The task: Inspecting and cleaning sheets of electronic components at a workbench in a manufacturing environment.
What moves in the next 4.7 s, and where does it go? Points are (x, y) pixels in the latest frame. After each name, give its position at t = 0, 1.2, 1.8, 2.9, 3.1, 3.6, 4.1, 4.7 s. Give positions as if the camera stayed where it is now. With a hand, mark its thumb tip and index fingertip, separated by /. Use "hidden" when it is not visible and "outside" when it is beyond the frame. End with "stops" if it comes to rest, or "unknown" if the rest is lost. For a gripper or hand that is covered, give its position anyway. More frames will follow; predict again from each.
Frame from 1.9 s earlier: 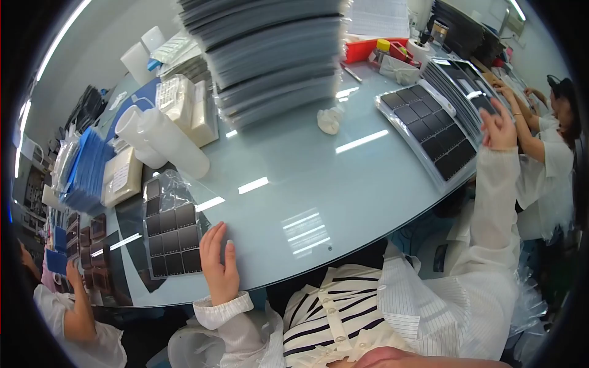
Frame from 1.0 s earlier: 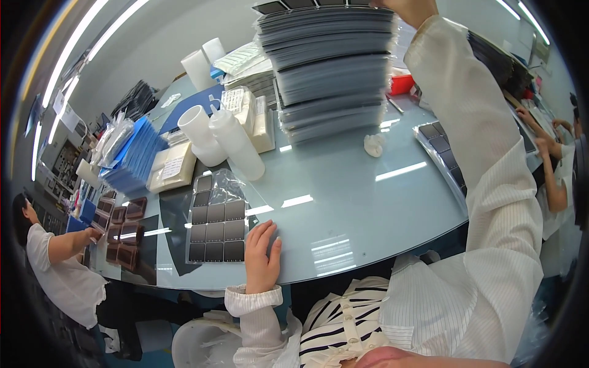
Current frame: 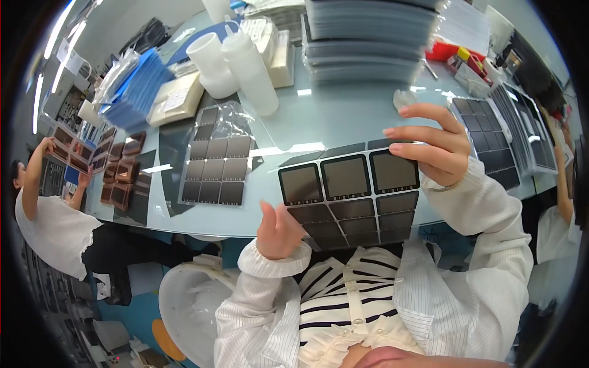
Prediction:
clear film sheet of dark display panels: (350, 195) (369, 202) (371, 195) (371, 222) (372, 222) (367, 227) (360, 233) (352, 240)
left hand: (260, 193)/(308, 179) (327, 231)/(282, 178) (333, 231)/(286, 168) (298, 212)/(308, 221) (298, 215)/(307, 223) (328, 212)/(333, 220) (291, 200)/(322, 208) (281, 213)/(307, 222)
right hand: (406, 159)/(399, 148) (425, 190)/(430, 202) (432, 181)/(430, 186) (434, 198)/(445, 207) (435, 199)/(446, 206) (426, 205)/(441, 213) (418, 218)/(436, 223) (411, 225)/(429, 229)

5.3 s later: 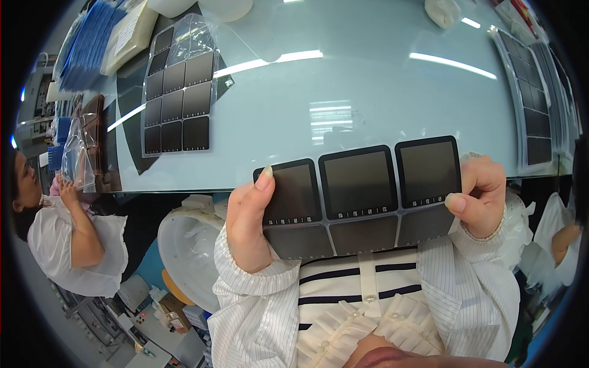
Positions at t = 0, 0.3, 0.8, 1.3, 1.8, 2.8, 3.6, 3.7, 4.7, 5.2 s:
clear film sheet of dark display panels: (361, 218) (362, 218) (368, 213) (371, 207) (384, 225) (384, 232) (391, 227) (387, 221) (326, 233) (374, 236)
small dark display panels: hidden hidden hidden hidden hidden hidden hidden hidden (221, 202) (199, 193)
left hand: (254, 174)/(291, 180) (258, 185)/(289, 184) (272, 186)/(289, 167) (320, 177)/(314, 146) (344, 199)/(343, 182) (339, 220)/(338, 195) (348, 222)/(341, 178) (363, 243)/(341, 155) (197, 185)/(217, 150) (367, 256)/(355, 188)
right hand: (449, 202)/(467, 208) (445, 191)/(463, 198) (449, 178)/(461, 189) (455, 179)/(468, 192) (468, 188)/(482, 197) (470, 195)/(485, 201) (473, 194)/(485, 200) (469, 192)/(481, 197) (404, 225)/(420, 236) (413, 223)/(431, 233)

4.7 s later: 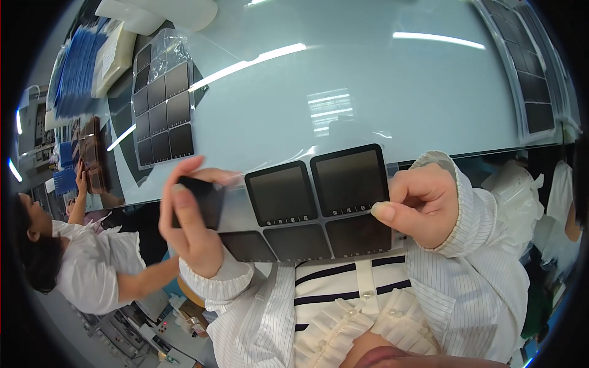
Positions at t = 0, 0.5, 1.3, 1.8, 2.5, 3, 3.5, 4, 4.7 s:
clear film sheet of dark display panels: (299, 223) (350, 223) (334, 191) (327, 161) (372, 156) (368, 149) (325, 150) (309, 148) (329, 141)
small dark display panels: (198, 202) (179, 196) (155, 188) (217, 196) (236, 215) (227, 219) (195, 224) (179, 225) (209, 234)
left hand: (173, 189)/(191, 156) (349, 244)/(328, 175) (137, 171)/(145, 148) (184, 161)/(225, 157) (274, 201)/(271, 200) (264, 197)/(260, 189) (218, 209)/(167, 147) (190, 212)/(147, 152) (220, 220)/(185, 165)
right hand: (381, 208)/(403, 219) (390, 205)/(414, 215) (411, 180)/(416, 195) (422, 168)/(420, 175) (482, 86)/(470, 83) (491, 89)/(482, 71) (475, 84)/(453, 64) (443, 64)/(417, 42) (490, 23)/(470, 1)

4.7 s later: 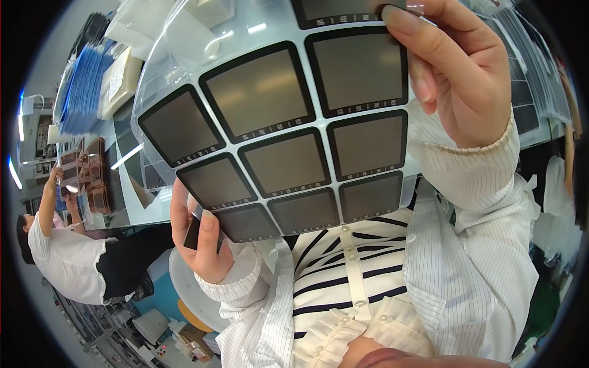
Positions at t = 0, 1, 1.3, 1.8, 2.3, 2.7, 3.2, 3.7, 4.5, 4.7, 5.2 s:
clear film sheet of dark display panels: (285, 138) (331, 108) (328, 102) (282, 101) (242, 86) (240, 81) (285, 78) (292, 77) (304, 74) (304, 69) (244, 109)
small dark display panels: (198, 233) (221, 216) (218, 220) (189, 222) (170, 222) (166, 217) (173, 210) (191, 219) (322, 203) (318, 201) (287, 208)
left hand: (207, 218)/(182, 173) (248, 209)/(210, 148) (249, 208)/(211, 151) (209, 207)/(179, 159) (178, 209)/(159, 170) (178, 198)/(156, 160) (191, 192)/(169, 149) (223, 210)/(188, 152) (358, 190)/(360, 183) (348, 185)/(353, 180) (326, 236)/(338, 222)
right hand: (398, 14)/(381, 3) (468, 16)/outside (480, 6)/outside outside outside unknown

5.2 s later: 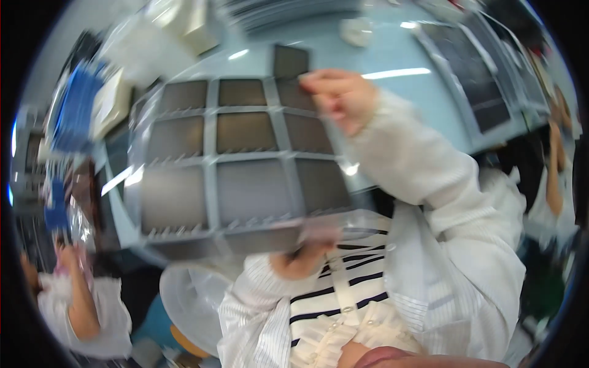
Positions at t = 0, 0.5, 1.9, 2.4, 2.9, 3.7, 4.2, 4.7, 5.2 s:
clear film sheet of dark display panels: (244, 152) (284, 92) (329, 114) (399, 102) (457, 138) (319, 96) (340, 86) (337, 94) (346, 84)
small dark display panels: (290, 238) (262, 248) (275, 255) (220, 249) (164, 202) (214, 271) (170, 315) (186, 302) hidden
left hand: (325, 257)/(335, 245) (269, 229)/(267, 228) (287, 249)/(287, 228) (204, 235)/(225, 214) (161, 181)/(147, 164) (217, 264)/(223, 262) (151, 316)/(162, 307) (167, 302)/(177, 291) (147, 254)/(155, 226)
right hand: (298, 77)/(296, 82) (362, 63)/(348, 62) (383, 85)/(373, 69) (401, 63)/(419, 38) (462, 27)/(482, 4) (381, 38)/(371, 22) (435, 47)/(425, 34) (425, 37)/(419, 29) (439, 55)/(432, 37)

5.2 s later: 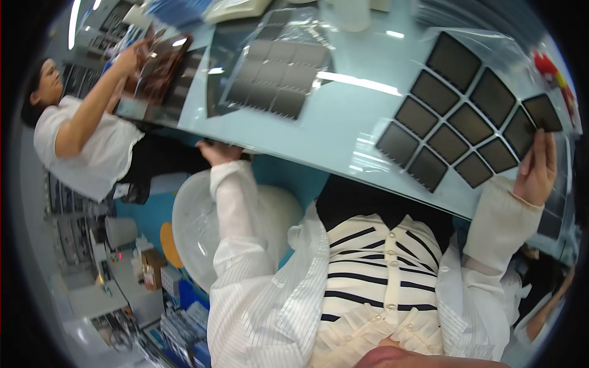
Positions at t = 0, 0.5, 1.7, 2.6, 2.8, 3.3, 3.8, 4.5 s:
clear film sheet of dark display panels: (465, 115) (457, 120) (430, 166) (430, 157) (434, 161) (432, 164) (434, 166) (427, 161)
left hand: (196, 141)/(219, 123) (347, 113)/(337, 66) (345, 190)/(344, 147) (366, 193)/(381, 159) (383, 200)/(411, 171) (381, 206)/(410, 196) (384, 210)/(406, 189) (376, 177)/(371, 178)
right hand: (539, 143)/(542, 127) (537, 138)/(542, 119) (491, 112)/(490, 96) (462, 204)/(458, 169) (466, 205)/(460, 176) (465, 208)/(455, 185) (465, 214)/(452, 187) (446, 212)/(437, 197)

